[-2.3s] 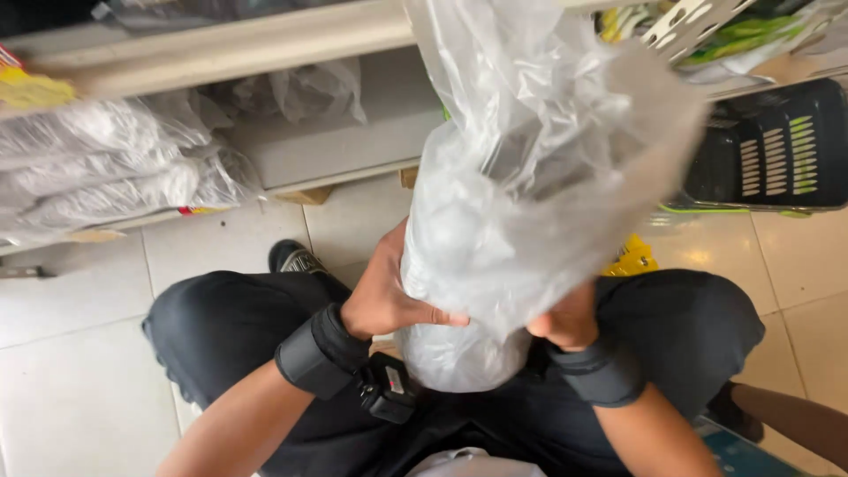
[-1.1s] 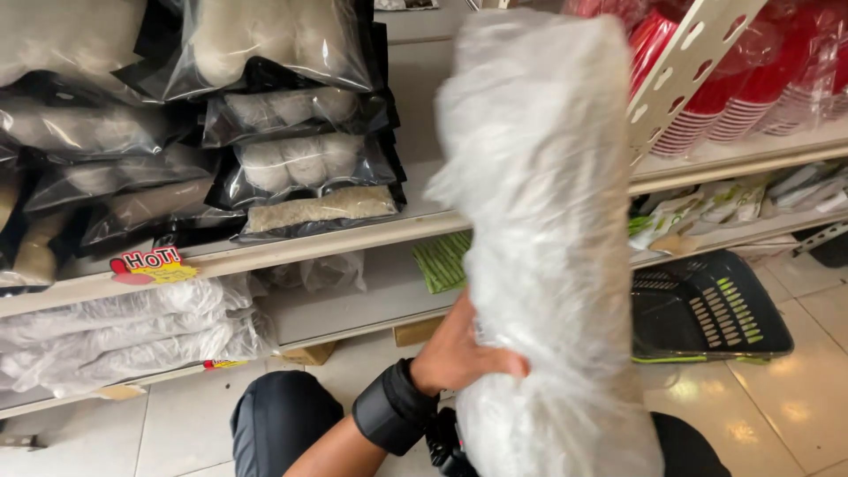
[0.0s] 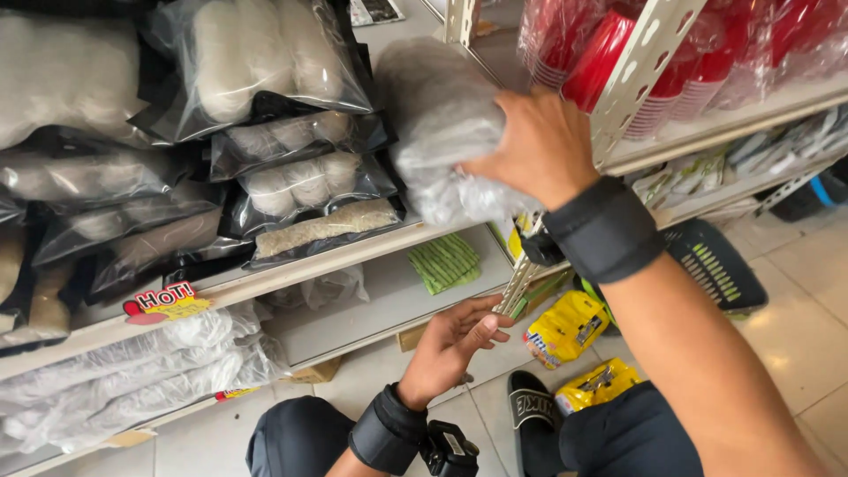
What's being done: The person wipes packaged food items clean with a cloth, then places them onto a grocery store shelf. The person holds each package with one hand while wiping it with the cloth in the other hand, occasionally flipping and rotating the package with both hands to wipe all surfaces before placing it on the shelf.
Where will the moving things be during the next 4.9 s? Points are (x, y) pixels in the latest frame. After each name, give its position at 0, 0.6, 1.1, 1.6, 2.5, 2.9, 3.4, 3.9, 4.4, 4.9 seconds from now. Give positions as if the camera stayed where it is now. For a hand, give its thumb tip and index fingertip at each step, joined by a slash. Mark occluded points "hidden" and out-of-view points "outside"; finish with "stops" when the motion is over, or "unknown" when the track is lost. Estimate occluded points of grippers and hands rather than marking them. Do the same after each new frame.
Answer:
thick white plastic-wrapped bundle: (444, 133) (431, 106) (466, 115) (458, 108) (493, 97) (506, 78) (501, 71) (498, 60) (489, 73) (485, 80)
left hand: (491, 320)/(501, 297) (487, 345)/(488, 333) (499, 285)/(457, 234) (533, 166)/(443, 90) (484, 125)/(448, 66) (516, 115)/(497, 14) (499, 124)/(484, 89) (506, 106)/(493, 40) (502, 117)/(506, 69) (501, 127)/(507, 70)
right hand: (462, 170)/(498, 99) (461, 137)/(468, 76) (650, 213)/(667, 187) (557, 288)/(559, 277) (561, 290)/(564, 265) (559, 293)/(563, 267) (547, 294)/(553, 269) (547, 294)/(553, 269) (543, 303)/(546, 275) (546, 306)/(549, 278)

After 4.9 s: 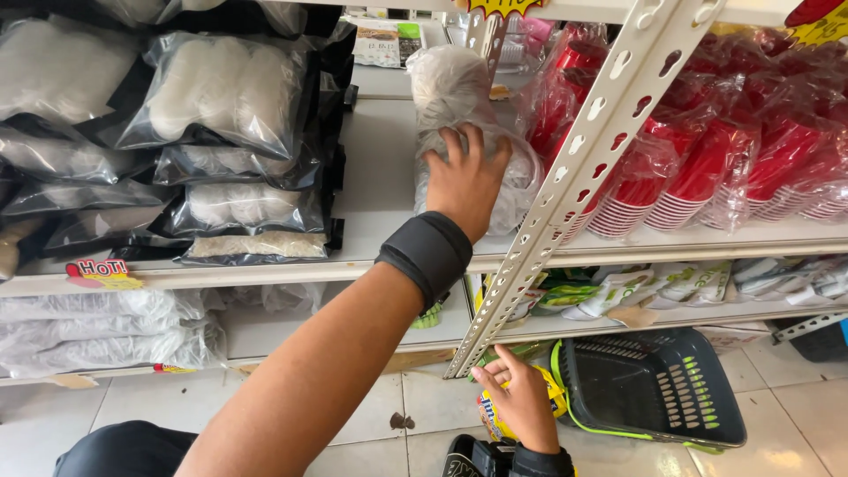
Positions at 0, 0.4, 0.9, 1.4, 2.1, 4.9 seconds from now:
thick white plastic-wrapped bundle: (470, 139) (474, 138) (499, 144) stops
medium white plastic-wrapped bundle: (289, 297) (289, 297) (289, 297) (289, 297) (367, 268) (435, 371)
left hand: (480, 186)/(500, 136) (484, 196)/(485, 123) (428, 411)/(418, 350) (318, 285)/(278, 284) (358, 270)/(333, 241) outside/(401, 416)
right hand: (473, 371)/(491, 345) (471, 372)/(490, 344) (481, 385)/(501, 355) (448, 370)/(469, 347) (437, 371)/(451, 347) outside/(485, 463)

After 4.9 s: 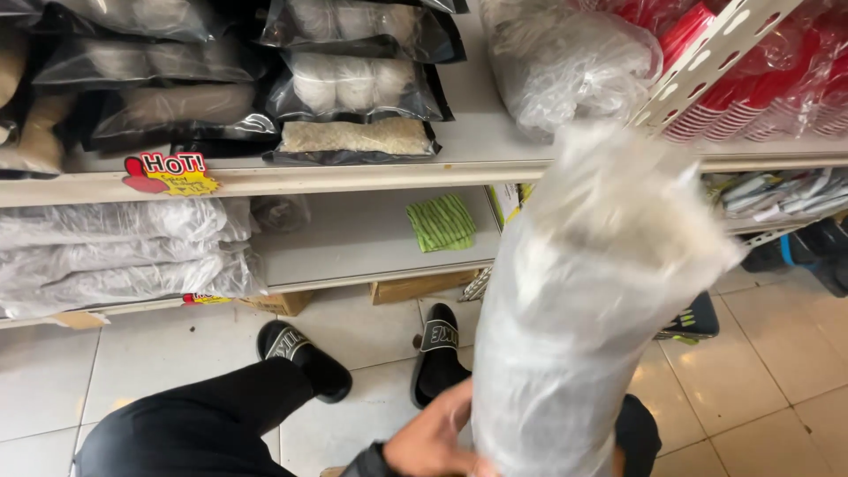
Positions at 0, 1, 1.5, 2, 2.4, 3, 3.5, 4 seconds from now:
thick white plastic-wrapped bundle: (570, 60) (570, 60) (570, 60) (610, 26) (586, 52) (619, 86) (636, 120) hidden
medium white plastic-wrapped bundle: (576, 318) (566, 117) (587, 90) (621, 60) (542, 49) (544, 83) (532, 139) (532, 139)
left hand: (506, 473)/(517, 364) (491, 188)/(540, 187) (507, 186)/(529, 174) (565, 264)/(564, 172) (516, 199)/(542, 108) (509, 190)/(536, 146) (423, 343)/(420, 327) (272, 277)/(254, 252)
right hand: (614, 467)/(608, 401) (543, 98)/(588, 46) (545, 225)/(573, 171) (617, 131)/(621, 61) (641, 99)/(628, 78) (667, 171)/(661, 136) (580, 292)/(576, 289) (487, 298)/(486, 294)

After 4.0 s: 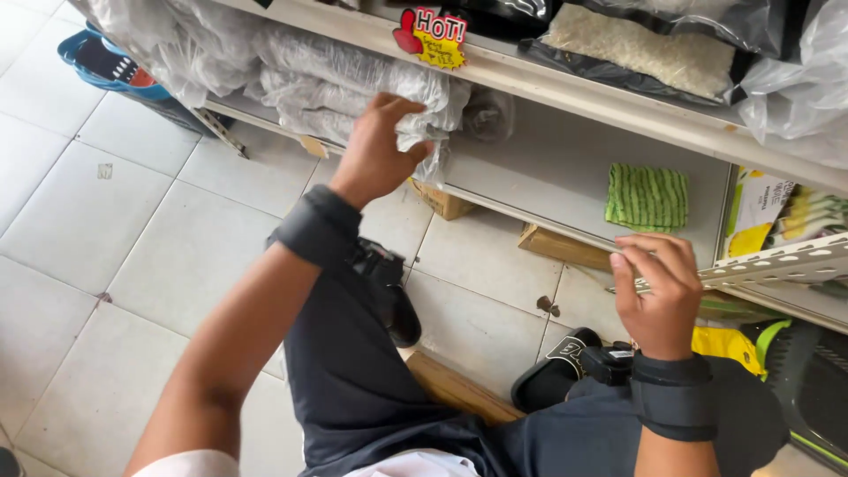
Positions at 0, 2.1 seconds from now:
slim white plastic-wrapped sleeve: (351, 66) (497, 273)
left hand: (427, 140)/(423, 111) (551, 363)/(553, 366)
right hand: (619, 253)/(620, 249) (546, 131)/(565, 76)

